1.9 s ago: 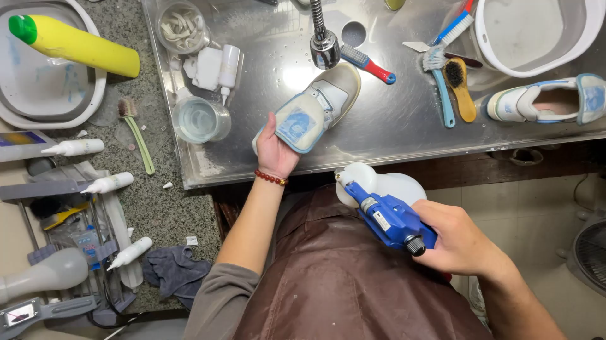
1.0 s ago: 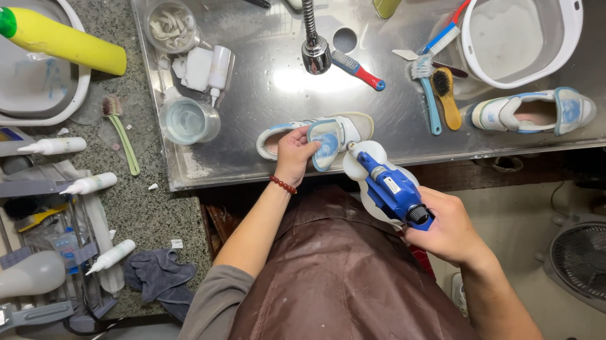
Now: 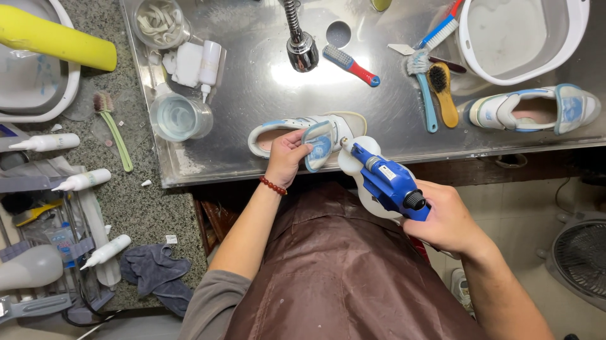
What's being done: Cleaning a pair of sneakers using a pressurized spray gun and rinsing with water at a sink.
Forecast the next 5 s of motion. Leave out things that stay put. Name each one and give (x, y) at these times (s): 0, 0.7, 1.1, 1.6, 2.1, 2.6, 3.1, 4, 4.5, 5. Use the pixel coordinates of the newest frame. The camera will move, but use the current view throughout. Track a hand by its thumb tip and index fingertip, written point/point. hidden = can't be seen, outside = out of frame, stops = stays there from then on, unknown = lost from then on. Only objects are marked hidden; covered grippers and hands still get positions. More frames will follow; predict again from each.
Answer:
white and blue sneaker: (311, 136) (312, 132) (301, 126) (298, 128) (293, 128) (290, 131) (292, 133) (295, 129) (311, 119) (301, 126)
blue spray gun with white tank: (383, 178) (394, 172) (383, 177) (373, 174) (372, 171) (370, 172) (381, 155) (430, 156) (401, 181) (388, 143)
left hand: (311, 145)/(316, 130) (328, 146)/(314, 128) (311, 127)/(301, 118) (317, 128)/(298, 128) (316, 129)/(291, 139) (313, 132)/(289, 144) (314, 133)/(291, 138) (254, 121)/(233, 109) (272, 113)/(267, 103) (272, 119)/(265, 106)
right hand: (409, 221)/(396, 199) (412, 218)/(400, 194) (402, 220)/(394, 200) (399, 211)/(388, 192) (402, 210)/(393, 191) (405, 207)/(392, 188) (412, 193)/(399, 171) (422, 199)/(420, 176) (404, 221)/(403, 205) (390, 187)/(382, 164)

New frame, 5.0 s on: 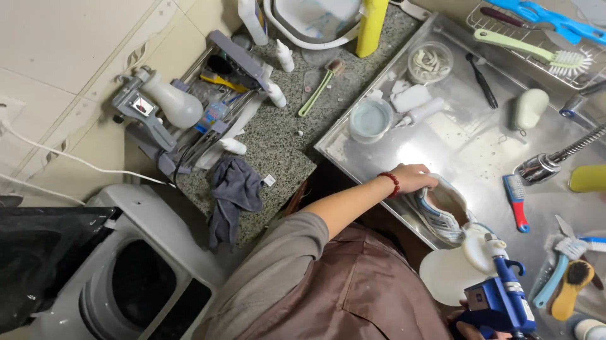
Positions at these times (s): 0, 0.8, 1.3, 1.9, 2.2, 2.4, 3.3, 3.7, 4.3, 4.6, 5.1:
white and blue sneaker: (445, 212) (459, 167) (467, 173) (468, 176) (469, 174) (471, 175) (477, 181) (477, 183) (433, 177) (445, 172) (454, 179)
blue spray gun with white tank: (492, 295) (473, 277) (462, 274) (452, 267) (453, 269) (450, 271) (451, 270) (452, 270) (490, 292) (499, 277) (499, 265)
left hand: (434, 188)/(429, 173) (416, 175)/(421, 143) (422, 186)/(431, 150) (429, 186)/(433, 150) (427, 186)/(434, 151) (428, 186)/(436, 153) (431, 189)/(441, 158) (430, 188)/(441, 158) (450, 139)/(440, 134) (464, 117)/(456, 124) (483, 128)/(472, 129)
right hand: (458, 328)/(468, 304) (461, 313)/(466, 289) (461, 316)/(467, 287) (454, 309)/(461, 287) (455, 311)/(462, 288) (455, 313)/(462, 290) (456, 313)/(463, 292) (457, 315)/(463, 288) (472, 328)/(481, 311) (481, 314)/(494, 293) (490, 304)/(499, 286)

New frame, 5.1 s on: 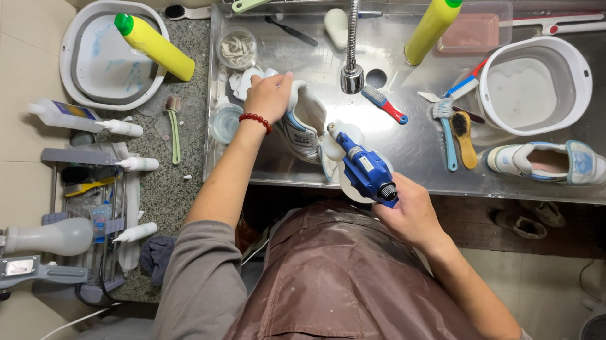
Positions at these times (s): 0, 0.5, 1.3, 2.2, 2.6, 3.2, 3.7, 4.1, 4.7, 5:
white and blue sneaker: (307, 127) (309, 127) (315, 130) (316, 133) (318, 131) (318, 128) (309, 135) (288, 155) (302, 167) (299, 118)
blue spray gun with white tank: (365, 170) (361, 169) (375, 171) (381, 174) (377, 174) (366, 175) (389, 198) (387, 204) stops
left hand: (289, 75)/(289, 80) (295, 77)/(293, 81) (308, 80)/(300, 85) (318, 84)/(309, 88) (316, 83)/(309, 86) (314, 80)/(307, 83) (297, 107)/(295, 93) (259, 129)/(253, 127) (276, 168)/(284, 156) (278, 164)/(276, 130)
right hand: (378, 203)/(376, 185) (376, 201)/(377, 185) (386, 206)/(386, 188) (389, 210)/(390, 192) (389, 211)/(384, 191) (380, 209)/(381, 183) (396, 231)/(396, 210) (397, 238)/(395, 222) stops

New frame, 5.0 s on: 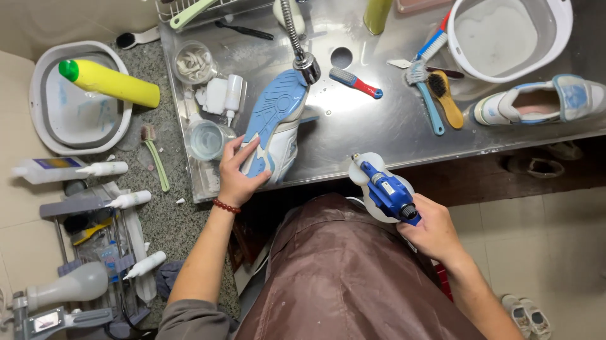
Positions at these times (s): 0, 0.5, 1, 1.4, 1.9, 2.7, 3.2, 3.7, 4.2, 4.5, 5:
white and blue sneaker: (277, 123) (251, 123) (227, 113) (223, 100) (228, 87) (224, 82) (226, 78) (231, 81) (255, 112) (255, 117) (258, 122)
blue spray gun with white tank: (385, 189) (389, 190) (376, 186) (355, 181) (328, 187) (331, 190) (334, 193) (327, 193) (323, 204) (311, 214) (318, 215)
left hand: (268, 173)/(258, 141) (250, 177)/(238, 151) (215, 169)/(201, 136) (207, 159)/(199, 123) (204, 147)/(198, 106) (199, 141)/(189, 98) (199, 135)/(193, 92) (208, 135)/(215, 100) (234, 147)/(253, 121) (254, 160)/(250, 121) (232, 153)/(258, 140)
right hand: (402, 225)/(399, 206) (402, 222)/(400, 199) (392, 218)/(388, 196) (371, 215)/(363, 194) (356, 217)/(345, 195) (361, 220)/(354, 200) (365, 224)/(348, 200) (356, 223)/(344, 202) (349, 230)/(337, 207) (339, 235)/(334, 216) (346, 239)/(333, 215)

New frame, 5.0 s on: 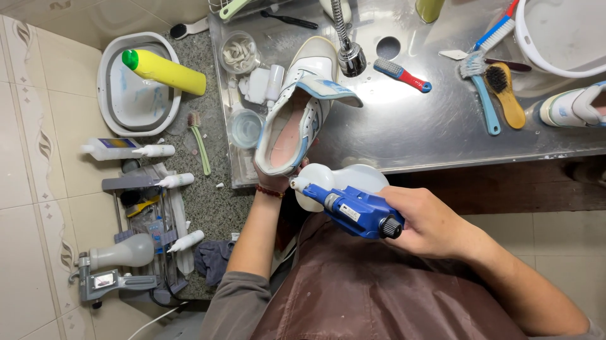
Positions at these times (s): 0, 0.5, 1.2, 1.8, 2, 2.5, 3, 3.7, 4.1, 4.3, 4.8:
white and blue sneaker: (297, 109) (298, 111) (299, 121) (306, 128) (306, 126) (308, 126) (308, 126) (309, 127) (273, 103) (265, 93) (235, 102)
blue spray gun with white tank: (354, 206) (354, 204) (345, 201) (351, 184) (352, 180) (363, 175) (364, 175) (365, 182) (332, 223) (295, 238) (192, 249)
left hand: (270, 138)/(297, 126) (256, 140)/(283, 129) (256, 142)/(275, 134) (270, 153)/(295, 151) (271, 152)/(297, 149) (273, 151)/(301, 150) (273, 149)/(302, 148) (272, 149)/(300, 146) (276, 144)/(257, 119) (268, 142)/(251, 115) (246, 162)/(221, 136)
right hand: (382, 233)/(369, 206) (390, 231)/(374, 206) (387, 224)/(368, 204) (384, 214)/(378, 195) (385, 213)/(376, 191) (391, 207)/(387, 187) (392, 210)/(382, 186) (396, 214)/(381, 191) (370, 227)/(353, 209) (334, 236)/(316, 223) (234, 244)/(224, 231)

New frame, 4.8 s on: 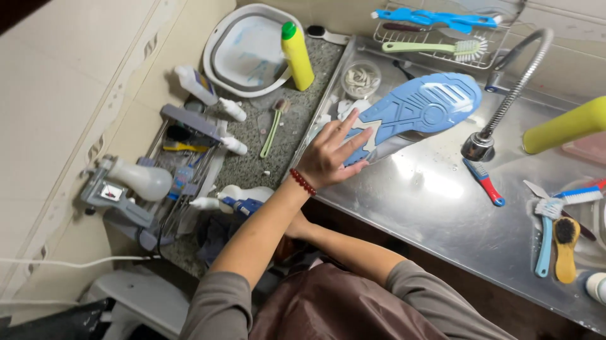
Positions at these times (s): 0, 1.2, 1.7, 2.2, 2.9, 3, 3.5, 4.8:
white and blue sneaker: (407, 115) (396, 142) (428, 180) (412, 196) (431, 201) stops
blue spray gun with white tank: (246, 203) (264, 187) stops
left hand: (365, 166)/(374, 133) (360, 155)/(370, 151) (394, 182)/(411, 188) (385, 192)/(407, 210) (391, 197)/(415, 217) (390, 198)/(412, 217) (390, 196)/(415, 216) (395, 195)/(417, 213)
right hand: (268, 221)/(266, 204) (364, 244)/(359, 233) (548, 72)/(548, 59) (470, 185)/(464, 183) (503, 180)/(494, 166) (483, 181)/(481, 169) (520, 167)/(495, 150) (511, 155)/(498, 163)

